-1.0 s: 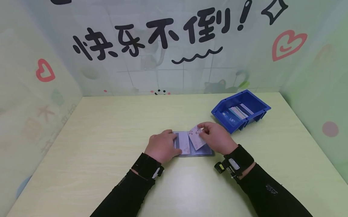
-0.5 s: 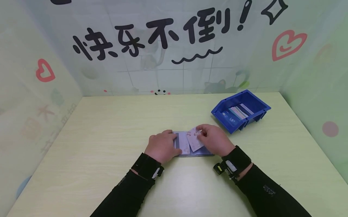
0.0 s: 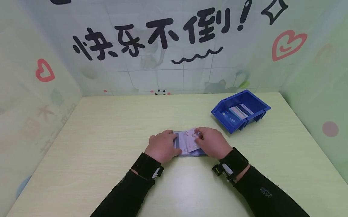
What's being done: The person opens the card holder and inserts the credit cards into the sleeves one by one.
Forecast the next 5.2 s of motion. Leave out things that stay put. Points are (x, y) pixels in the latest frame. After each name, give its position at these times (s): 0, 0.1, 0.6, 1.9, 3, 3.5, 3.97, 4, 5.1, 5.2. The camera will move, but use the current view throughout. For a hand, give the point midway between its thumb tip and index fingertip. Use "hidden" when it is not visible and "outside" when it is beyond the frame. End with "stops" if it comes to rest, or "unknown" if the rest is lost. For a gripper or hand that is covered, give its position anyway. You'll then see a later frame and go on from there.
pale pink credit card: (192, 140) (192, 140) (189, 142) (184, 143) (181, 143) (180, 143) (177, 143) (177, 143) (175, 139) (176, 139)
gray card holder with clear sleeves: (191, 148) (191, 148) (191, 148) (191, 148) (190, 144) (188, 144) (186, 144) stops
left hand: (178, 142) (178, 142) (178, 142) (177, 142) (177, 142) (175, 137) (174, 133) (174, 132) (171, 128) (172, 128)
right hand: (192, 134) (192, 134) (192, 135) (186, 141) (183, 144) (182, 144) (181, 144) (181, 144) (193, 142) (192, 142)

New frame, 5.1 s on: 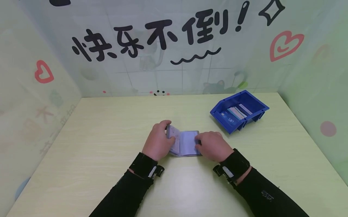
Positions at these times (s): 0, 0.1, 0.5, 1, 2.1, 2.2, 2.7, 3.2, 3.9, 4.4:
left hand: (170, 129) (171, 128) (175, 129) (183, 134) (185, 143) stops

